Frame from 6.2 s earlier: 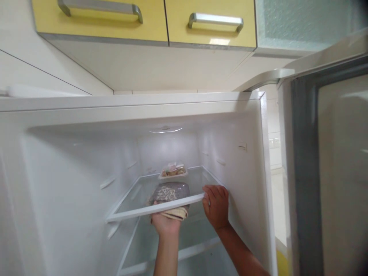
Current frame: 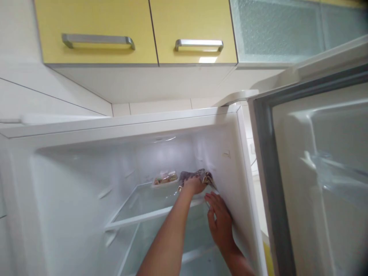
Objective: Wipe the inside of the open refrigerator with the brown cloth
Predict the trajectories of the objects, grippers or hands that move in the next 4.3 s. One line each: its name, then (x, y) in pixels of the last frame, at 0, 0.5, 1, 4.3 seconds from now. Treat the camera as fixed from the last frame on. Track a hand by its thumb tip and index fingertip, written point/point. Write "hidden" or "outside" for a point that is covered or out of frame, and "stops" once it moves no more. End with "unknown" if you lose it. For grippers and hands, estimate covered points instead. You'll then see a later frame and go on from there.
brown patterned cloth: (195, 179) (157, 204) (152, 205) (208, 164)
left hand: (209, 187)/(204, 180) (166, 213)/(168, 198) (162, 213)/(163, 198) (136, 226)/(132, 216)
right hand: (211, 209)/(205, 197) (210, 209)/(204, 198) (210, 207)/(204, 197) (199, 169)/(198, 167)

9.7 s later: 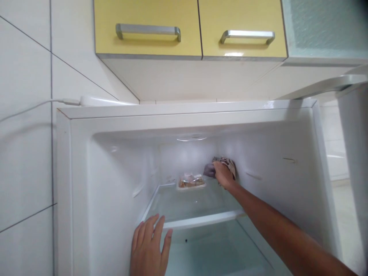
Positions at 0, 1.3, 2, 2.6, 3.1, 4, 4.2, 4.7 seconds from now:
brown patterned cloth: hidden (212, 153) (167, 159) (168, 171) (189, 151) (211, 163) (207, 159) (165, 163)

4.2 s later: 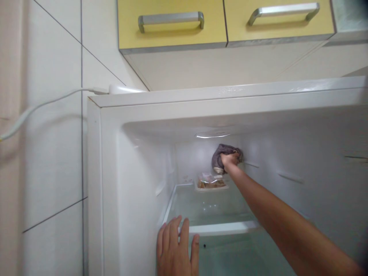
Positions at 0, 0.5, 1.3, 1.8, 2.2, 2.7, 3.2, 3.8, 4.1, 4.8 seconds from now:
brown patterned cloth: (227, 158) (182, 161) (174, 183) (173, 171) (169, 178) (163, 182) (147, 209) (169, 178) (170, 175) (172, 181)
left hand: (190, 236)/(188, 222) (190, 236)/(188, 222) (186, 235)/(186, 217) (176, 175)/(169, 162) (169, 185)/(169, 175) (177, 185)/(181, 171) (165, 215)/(173, 199) (177, 186)/(179, 180) (179, 180)/(181, 177) (182, 196)/(182, 195)
right hand: (221, 154)/(229, 154) (182, 166)/(182, 154) (183, 162)/(170, 172) (181, 170)/(168, 169) (159, 176)/(161, 164) (170, 161)/(165, 153) (276, 216)/(266, 210) (283, 226)/(272, 214) stops

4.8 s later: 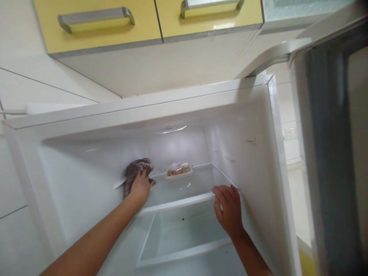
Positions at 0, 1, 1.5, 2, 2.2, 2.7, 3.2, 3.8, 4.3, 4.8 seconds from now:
brown patterned cloth: (139, 176) (134, 180) (146, 170) (142, 173) (133, 182) (77, 182) (134, 153) (139, 155) (85, 178) (116, 200)
left hand: (148, 187)/(150, 186) (142, 190)/(144, 189) (157, 180)/(155, 176) (159, 182)/(156, 179) (146, 191)/(144, 194) (104, 185)/(112, 171) (143, 157)/(143, 156) (146, 163)/(146, 160) (104, 189)/(117, 173) (130, 213)/(134, 203)

